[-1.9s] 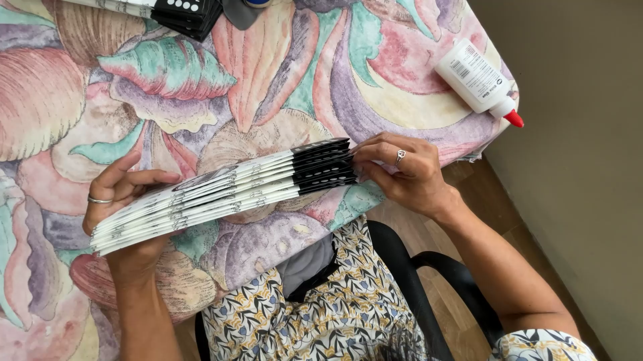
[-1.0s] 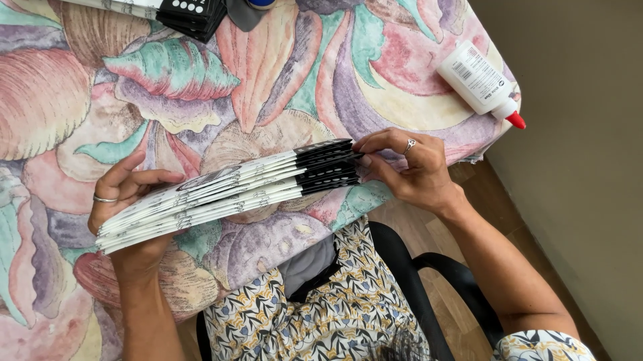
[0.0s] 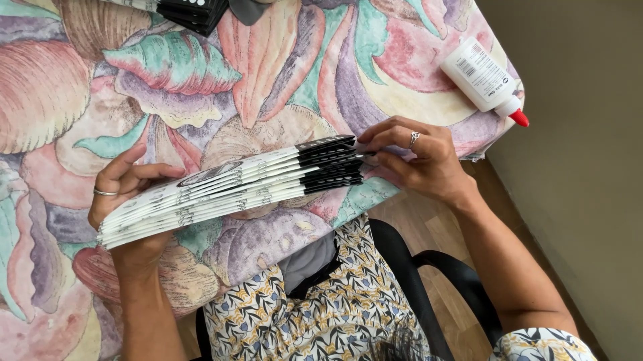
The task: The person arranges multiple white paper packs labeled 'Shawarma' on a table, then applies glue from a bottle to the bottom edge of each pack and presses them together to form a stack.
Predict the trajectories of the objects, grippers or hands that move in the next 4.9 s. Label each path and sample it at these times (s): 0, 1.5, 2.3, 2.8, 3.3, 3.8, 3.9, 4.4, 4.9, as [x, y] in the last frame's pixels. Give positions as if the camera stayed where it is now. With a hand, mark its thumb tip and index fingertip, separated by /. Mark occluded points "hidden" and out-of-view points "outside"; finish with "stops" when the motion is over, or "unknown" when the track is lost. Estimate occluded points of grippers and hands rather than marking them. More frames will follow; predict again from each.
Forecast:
stack of Shawarma paper packs: [231, 189] [232, 185] [240, 192] [251, 247] outside outside outside outside outside
left hand: [186, 198]/[141, 147] [198, 207]/[142, 146] [202, 208]/[165, 175] [178, 299]/[124, 208] outside outside outside outside outside
right hand: [367, 157]/[369, 149] [379, 185]/[359, 102] [351, 171]/[343, 130] [375, 204]/[380, 151] outside outside outside outside outside

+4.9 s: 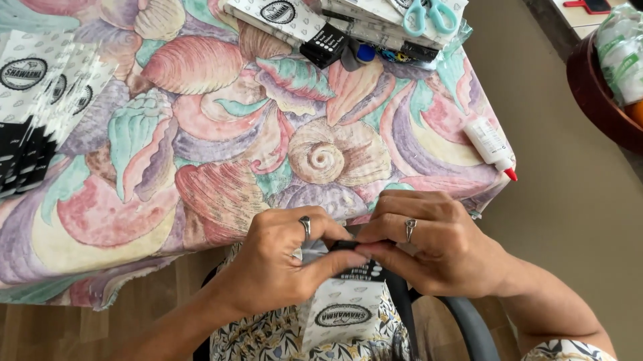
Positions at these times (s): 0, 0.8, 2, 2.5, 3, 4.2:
stack of Shawarma paper packs: [344, 299] [333, 235] [290, 33] [293, 14] hidden [282, 27]
left hand: [363, 264]/[352, 248] [337, 256]/[331, 176] [243, 36]/outside unknown
right hand: [358, 248]/[362, 240] [365, 206]/[358, 185] [359, 71]/[367, 53] [334, 42]/[347, 33] [351, 144]/[362, 141] [354, 246]/[349, 241]

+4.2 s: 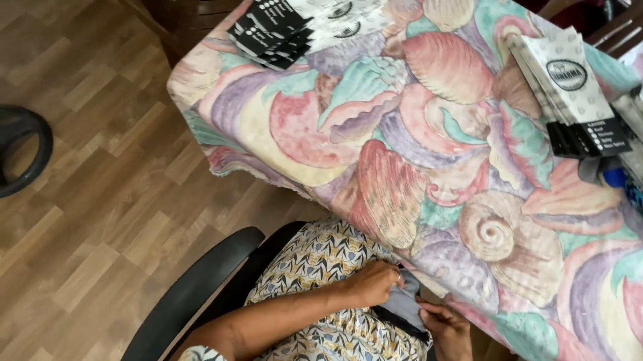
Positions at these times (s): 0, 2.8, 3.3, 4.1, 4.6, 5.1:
white and black Shawarma paper pack: [306, 5] [306, 5] [325, 1] [421, 114] [460, 178] [489, 186]
white and black Shawarma paper pack: hidden hidden hidden hidden [435, 153] [449, 160]
white and black Shawarma paper pack: hidden hidden hidden [377, 92] [400, 139] [403, 135]
left hand: [385, 287]/[402, 290] [358, 43]/[356, 43] [290, 34]/[280, 8] [411, 159]/[388, 126] [397, 208]/[407, 178] [435, 269]/[441, 251]
right hand: [421, 313]/[420, 304] [527, 299]/[519, 271] [491, 256]/[504, 240] [446, 237]/[462, 216] [430, 255]/[436, 237] [446, 269]/[456, 255]

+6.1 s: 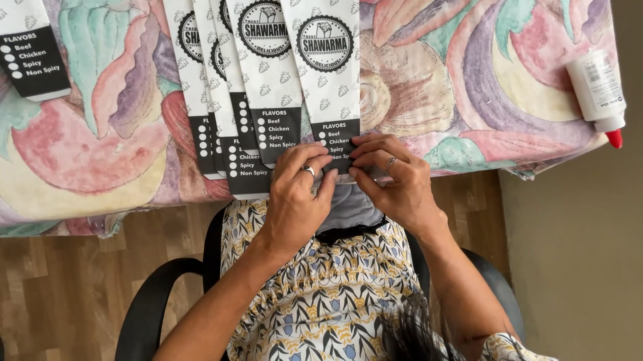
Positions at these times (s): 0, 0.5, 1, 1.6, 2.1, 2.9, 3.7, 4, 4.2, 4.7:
white and black Shawarma paper pack: [327, 68] [335, 61] [483, 52] [524, 60] stops
white and black Shawarma paper pack: [268, 55] [268, 55] [313, 61] [350, 65] [353, 68] [450, 55] [482, 56] [481, 58] [475, 58] [475, 58]
white and black Shawarma paper pack: [231, 42] [231, 42] [231, 42] [231, 42] [231, 42] [231, 42] [231, 42] [231, 42] [231, 42] [355, 65]
left hand: [335, 167]/[330, 162] [334, 167]/[345, 166] [349, 175]/[380, 149] [374, 183]/[370, 171] [372, 172]/[372, 167] [444, 156]/[458, 144] [477, 159]/[488, 140] [478, 169]/[494, 143] [448, 171]/[464, 149] [333, 180]/[344, 140]
right hand: [349, 165]/[354, 166] [348, 166]/[340, 152] [479, 146]/[473, 131] [386, 172]/[388, 165] [386, 166]/[397, 166] [529, 152]/[531, 138] [526, 149]/[530, 137] [523, 150]/[533, 141] [534, 154]/[543, 144] [342, 186]/[343, 172]

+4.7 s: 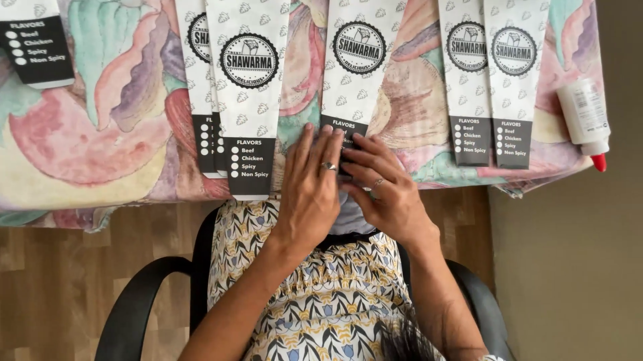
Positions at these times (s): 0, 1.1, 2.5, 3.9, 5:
white and black Shawarma paper pack: [356, 68] [348, 76] [427, 62] stops
white and black Shawarma paper pack: [249, 84] [249, 84] [253, 83] [322, 74] [382, 63]
left hand: [329, 175]/[342, 135] [340, 176]/[343, 171] [243, 169]/[261, 134] [315, 174]/[320, 165] [248, 144]/[260, 120]
right hand: [337, 181]/[339, 167] [365, 175]/[372, 172] [445, 166]/[455, 151] [342, 174]/[349, 174] [424, 163]/[428, 153]

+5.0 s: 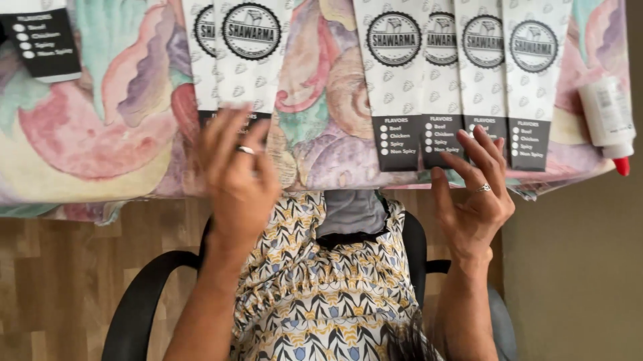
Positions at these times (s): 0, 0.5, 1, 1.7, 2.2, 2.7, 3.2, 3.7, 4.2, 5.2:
white and black Shawarma paper pack: [248, 56] [302, 66] [313, 68] [316, 68] [349, 64] stops
white and black Shawarma paper pack: [204, 56] [204, 56] [204, 56] [204, 56] [204, 56] [218, 60] [297, 70] [288, 69] stops
white and black Shawarma paper pack: [38, 20] [38, 20] [38, 20] [38, 20] [38, 20] [38, 20] [38, 20] [38, 20] [38, 20] [124, 62]
left hand: [255, 145]/[268, 122] [318, 165]/[318, 155] [317, 184]/[315, 178] [304, 174]/[314, 171] [342, 169]/[355, 157] [219, 166]/[231, 139] [314, 162]/[313, 144] [311, 188]/[308, 175] [306, 181]/[304, 176] [200, 141]/[201, 110]
right hand: [436, 167]/[441, 157] [322, 184]/[322, 174] [323, 179]/[328, 179] [337, 170]/[334, 170] [392, 167]/[396, 152] [362, 175]/[359, 164] [351, 171]/[350, 167] [319, 181]/[319, 174] [316, 175]/[319, 176] [322, 175]/[311, 171]

